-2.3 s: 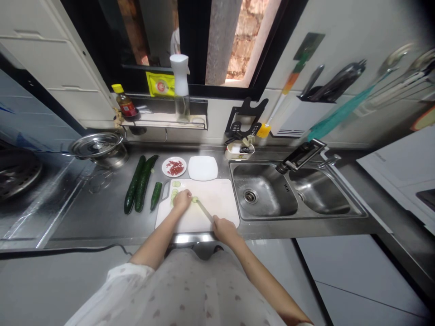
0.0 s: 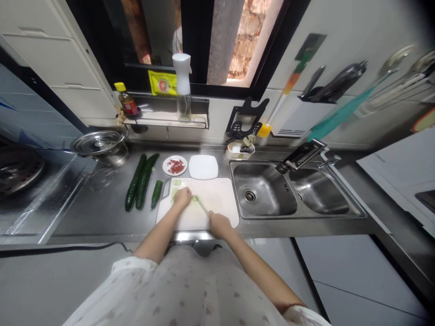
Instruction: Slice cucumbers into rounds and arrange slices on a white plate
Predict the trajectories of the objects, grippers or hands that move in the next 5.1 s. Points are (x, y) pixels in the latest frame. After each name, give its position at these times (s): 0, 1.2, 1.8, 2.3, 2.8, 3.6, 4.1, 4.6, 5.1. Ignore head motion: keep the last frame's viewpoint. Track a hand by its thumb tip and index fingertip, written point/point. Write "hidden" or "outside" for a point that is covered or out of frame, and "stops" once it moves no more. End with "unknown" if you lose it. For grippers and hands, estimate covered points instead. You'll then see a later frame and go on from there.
kitchen knife with black handle: (205, 209) (204, 208) (204, 207) (208, 212) (211, 211) (213, 209) stops
round cucumber slice: (195, 198) (195, 198) (196, 198) (196, 198) (196, 197) (197, 199) (192, 203) (175, 204) (174, 204)
left hand: (191, 195)/(190, 194) (191, 196)/(189, 195) (192, 195)/(189, 195) (194, 198)/(193, 196) (194, 198)/(193, 194) (196, 198)/(195, 197) (193, 204)/(191, 204) (174, 204)/(172, 205) (170, 205)/(171, 204)
right hand: (213, 220)/(210, 218) (214, 220)/(210, 217) (215, 216)/(212, 214) (219, 223)/(216, 221) (217, 220)/(217, 219) stops

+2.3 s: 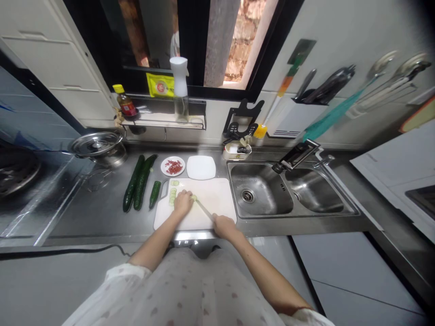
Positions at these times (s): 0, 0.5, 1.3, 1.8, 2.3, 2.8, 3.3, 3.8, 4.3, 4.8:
round cucumber slice: (194, 197) (194, 197) (195, 198) (190, 203) (173, 204) (172, 204) (172, 204) (172, 204) (172, 204) hidden
round cucumber slice: (177, 183) (177, 183) (177, 183) (177, 183) (177, 183) (177, 183) (177, 183) (176, 183) (182, 186) (194, 201)
left hand: (191, 198)/(191, 196) (192, 198)/(191, 194) (194, 198)/(193, 197) (191, 204)/(189, 204) (172, 204)/(170, 205) (168, 205)/(169, 205) (173, 194)/(172, 193) (175, 184)/(175, 183) (180, 185)/(180, 184) (194, 198)/(197, 198)

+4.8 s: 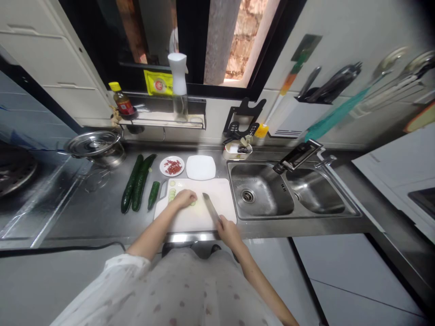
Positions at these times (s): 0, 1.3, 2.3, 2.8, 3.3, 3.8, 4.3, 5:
kitchen knife with black handle: (212, 210) (204, 213) stops
right hand: (218, 222)/(218, 222) (213, 225)/(212, 225) (212, 223)/(209, 221) stops

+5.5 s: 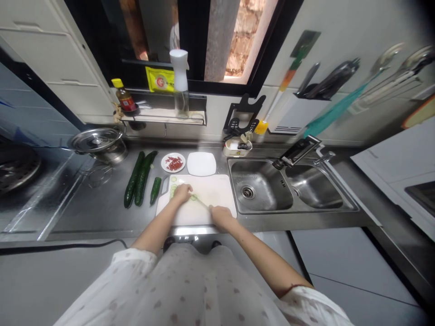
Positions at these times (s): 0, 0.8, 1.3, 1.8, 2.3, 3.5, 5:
kitchen knife with black handle: (203, 203) (214, 204) (215, 199) (212, 198) (209, 198) (211, 201) (208, 209)
round cucumber slice: (193, 197) (195, 196) (196, 197) (179, 202) (174, 203) (173, 206) hidden
round cucumber slice: (173, 179) (173, 179) (173, 179) (173, 179) (173, 179) (174, 179) (194, 195)
left hand: (190, 195)/(191, 191) (192, 196)/(192, 194) (193, 196)/(193, 196) (178, 201)/(176, 202) (169, 204)/(170, 203) (173, 180)/(173, 179) (190, 193)/(191, 189)
right hand: (215, 213)/(211, 212) (218, 218)/(218, 214) (220, 215)/(221, 203) (218, 213)/(220, 215) (215, 212)/(217, 215) (218, 215)/(220, 219) (216, 222)/(219, 224)

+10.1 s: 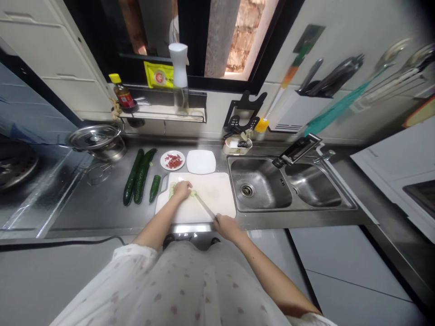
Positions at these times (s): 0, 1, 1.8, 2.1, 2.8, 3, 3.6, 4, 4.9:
kitchen knife with black handle: (207, 207) (211, 205) (208, 204) (207, 204) (223, 196) stops
round cucumber slice: (193, 193) (194, 192) (170, 204) (170, 206) (172, 205) (172, 205) (172, 205) hidden hidden
left hand: (189, 190)/(191, 187) (192, 190)/(192, 192) (169, 203)/(170, 200) (168, 204)/(169, 202) (168, 205)/(169, 204) (168, 205)/(169, 204) (168, 206)/(170, 204) (173, 196)/(174, 196) (190, 172)/(190, 173)
right hand: (215, 221)/(217, 221) (217, 220)/(219, 223) (215, 217)/(217, 221) (213, 218)/(216, 221) (225, 205)/(226, 207) (227, 200)/(227, 202) (228, 202)/(231, 202) (228, 204)/(232, 201) (218, 170)/(220, 171)

